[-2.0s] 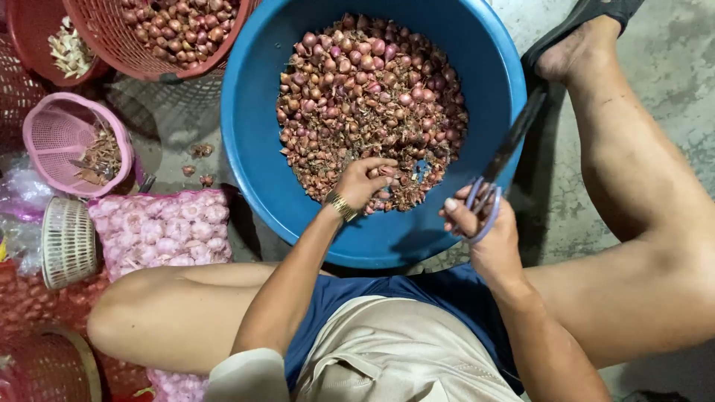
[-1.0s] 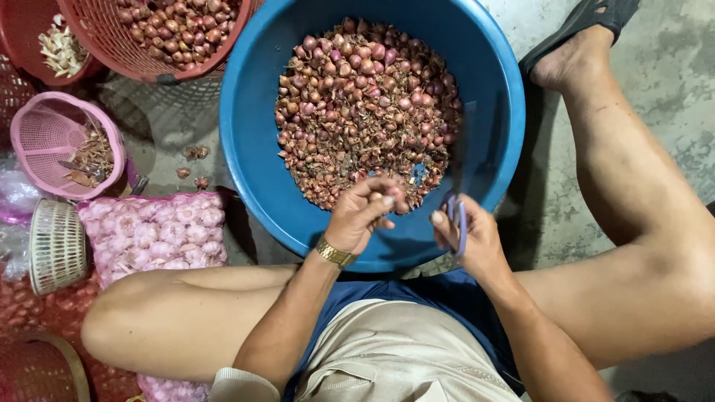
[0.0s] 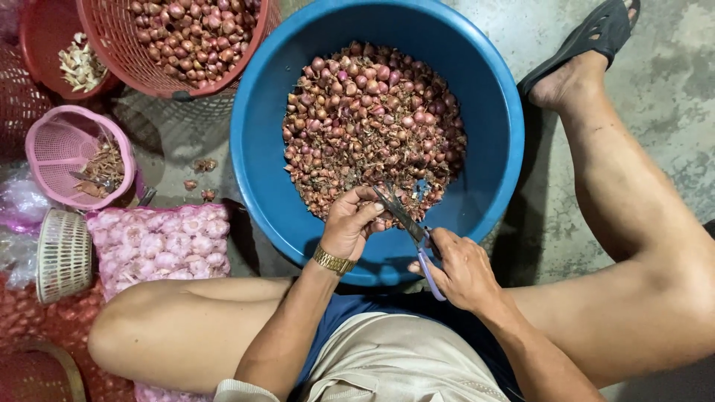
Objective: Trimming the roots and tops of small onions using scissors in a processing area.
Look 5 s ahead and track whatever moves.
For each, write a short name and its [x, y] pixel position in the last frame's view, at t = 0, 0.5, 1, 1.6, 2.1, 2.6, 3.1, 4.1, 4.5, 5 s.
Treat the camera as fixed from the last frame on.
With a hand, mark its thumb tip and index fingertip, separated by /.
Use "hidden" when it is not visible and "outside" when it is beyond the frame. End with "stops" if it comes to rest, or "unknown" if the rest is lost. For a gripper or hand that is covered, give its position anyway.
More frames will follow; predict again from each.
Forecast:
purple-handled scissors: [418, 236] [420, 233] [417, 232] [471, 199] [476, 198] [470, 193] [459, 194] [483, 191] [418, 234] [454, 203]
small red onion: [378, 208] [380, 208] [382, 211] [415, 227] [422, 228] [421, 235] [421, 238] [396, 215] [381, 203] [405, 211]
left hand: [378, 205]/[376, 196] [380, 207]/[378, 197] [386, 212]/[382, 200] [413, 233]/[412, 216] [419, 228]/[426, 212] [427, 246]/[426, 226] [422, 249]/[425, 234] [391, 217]/[390, 203] [376, 204]/[375, 189] [399, 214]/[401, 196]
right hand: [409, 261]/[429, 251] [408, 267]/[432, 253] [408, 266]/[436, 262] [426, 239]/[438, 226] [423, 242]/[436, 223] [426, 241]/[438, 220] [428, 242]/[437, 226] [443, 223]/[455, 220] [417, 264]/[423, 255] [418, 243]/[431, 233]

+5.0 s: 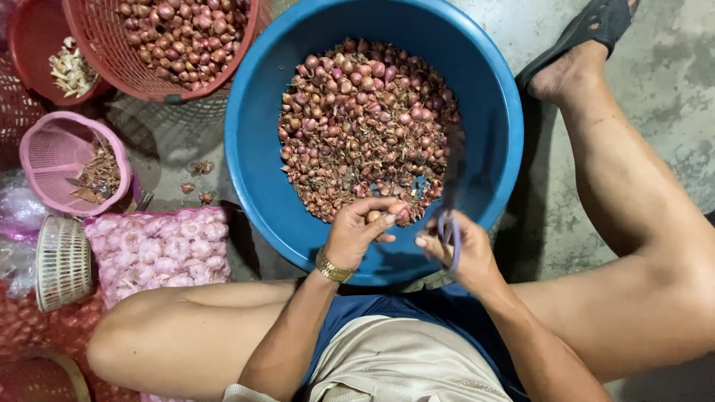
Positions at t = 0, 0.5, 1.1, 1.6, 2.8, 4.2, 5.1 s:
purple-handled scissors: [449, 202] [481, 189] [482, 193] [446, 202] [414, 226] [448, 197] [485, 184]
small red onion: [400, 212] [408, 222] [381, 193] hidden hidden hidden hidden
left hand: [394, 215]/[396, 197] [406, 224]/[409, 209] [373, 191]/[380, 185] [320, 159]/[326, 135] [360, 203]/[363, 182] [345, 177]/[341, 174] [402, 239]/[399, 231]
right hand: [414, 244]/[427, 233] [440, 214]/[452, 213] [440, 226]/[453, 221] [426, 230]/[432, 221] [406, 249]/[416, 251] [437, 222]/[435, 227] [472, 205]/[457, 214]

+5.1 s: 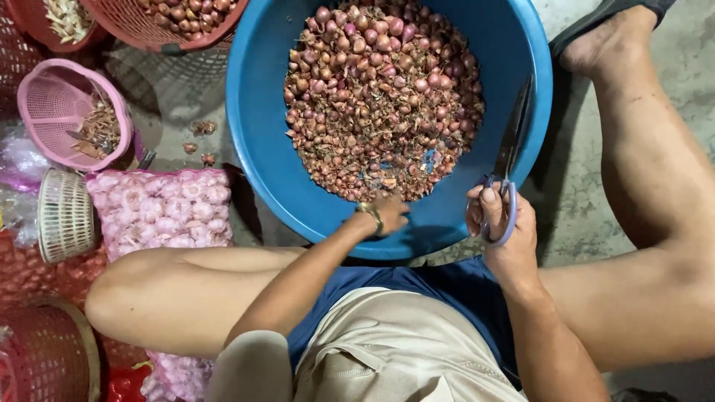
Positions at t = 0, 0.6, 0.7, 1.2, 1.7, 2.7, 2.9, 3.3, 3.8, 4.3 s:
purple-handled scissors: [503, 168] [504, 164] [496, 168] [428, 201] [422, 208] [425, 207] [440, 201] [434, 203] [442, 204] [470, 187]
small red onion: hidden hidden hidden [384, 158] [384, 177] [389, 181] [385, 173] [381, 171] [374, 176] hidden
left hand: [407, 222]/[404, 215] [381, 181]/[378, 177] [380, 174]/[380, 172] [373, 163]/[377, 146] [387, 180]/[382, 167] [389, 183]/[386, 173] [376, 176]/[381, 160] [372, 177]/[377, 153] [370, 172]/[373, 165] [332, 80]/[343, 63]
right hand: [487, 188]/[470, 197] [480, 188]/[468, 197] [466, 191]/[463, 209] [416, 237]/[441, 230] [414, 243]/[440, 241] [423, 234]/[448, 233] [426, 230]/[452, 236] [420, 238]/[447, 236] [427, 234]/[441, 228] [458, 214]/[452, 218]

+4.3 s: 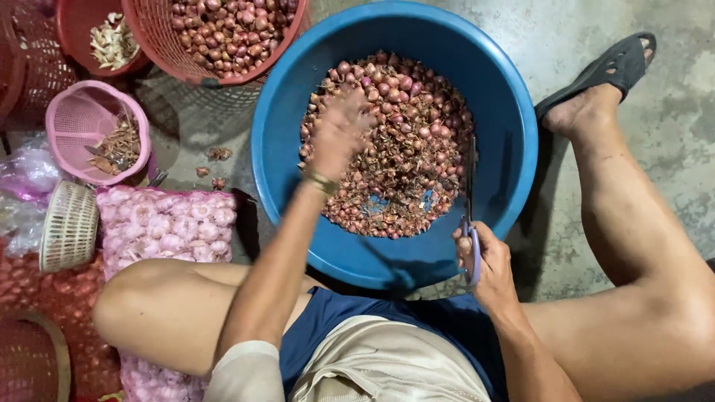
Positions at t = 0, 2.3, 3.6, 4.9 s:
purple-handled scissors: [469, 212] [655, 321] [439, 235] [441, 227]
small red onion: hidden hidden [397, 186] [399, 203]
left hand: [353, 109]/[361, 96] [388, 172]/[388, 175] [392, 193]/[393, 172] [404, 203]/[397, 192]
right hand: [458, 235]/[452, 240] [686, 310]/[675, 293] [430, 267]/[446, 256] [430, 250]/[443, 249]

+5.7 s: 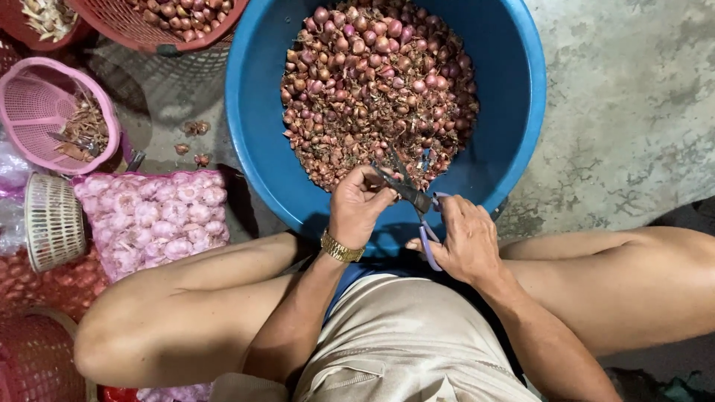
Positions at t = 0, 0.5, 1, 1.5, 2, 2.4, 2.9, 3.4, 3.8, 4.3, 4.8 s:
purple-handled scissors: [420, 202] [424, 208] [526, 163] [526, 160] [529, 159] [515, 162] [445, 189] [427, 200] [431, 202] [503, 166] [507, 166]
small red onion: hidden hidden hidden hidden hidden hidden [388, 146] [385, 173] [391, 165] hidden hidden
left hand: [395, 189]/[387, 173] [387, 181]/[389, 171] [337, 112]/[343, 111] [407, 196]/[395, 168] [381, 162]/[374, 157] [373, 142]/[376, 147] [382, 148]/[384, 131] [390, 173]/[384, 157] [385, 168]/[387, 153] [234, 54]/[243, 8] [383, 175]/[384, 159]
right hand: [404, 244]/[439, 214] [426, 230]/[434, 248] [522, 172]/[494, 199] [522, 173]/[488, 195] [523, 173]/[492, 192] [492, 177]/[479, 196] [432, 216]/[443, 232] [413, 239]/[437, 216] [424, 227]/[435, 241] [499, 183]/[477, 195] [497, 181]/[475, 196]

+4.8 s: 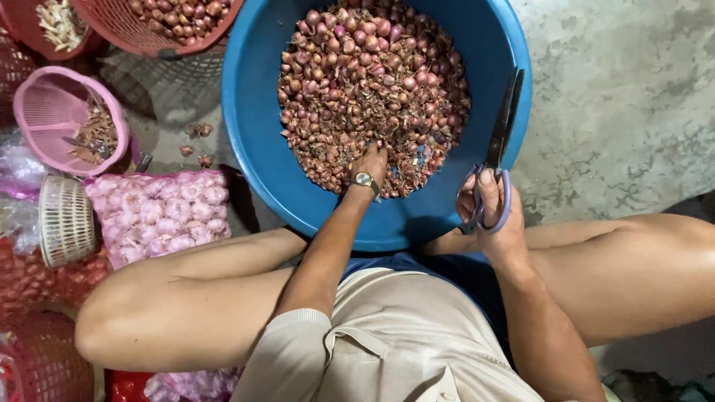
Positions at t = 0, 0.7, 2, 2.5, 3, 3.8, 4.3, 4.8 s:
purple-handled scissors: [495, 156] [420, 190] [428, 199] [418, 200] [437, 184] [496, 161] [519, 149] [523, 154]
small red onion: hidden [373, 159] [369, 157] [380, 173] [370, 160] hidden hidden hidden
left hand: [382, 174]/[382, 158] [379, 168]/[372, 145] [364, 167]/[364, 143] [381, 179]/[381, 160] [357, 162]/[374, 141] [330, 121]/[325, 127] [411, 185]/[419, 152] [359, 155]/[364, 152]
right hand: [485, 171]/[465, 187] [418, 228]/[428, 222] [416, 235]/[431, 218] [408, 238]/[432, 221] [432, 206]/[435, 225] [499, 174]/[468, 192] [518, 165]/[481, 179] [521, 167]/[485, 182]

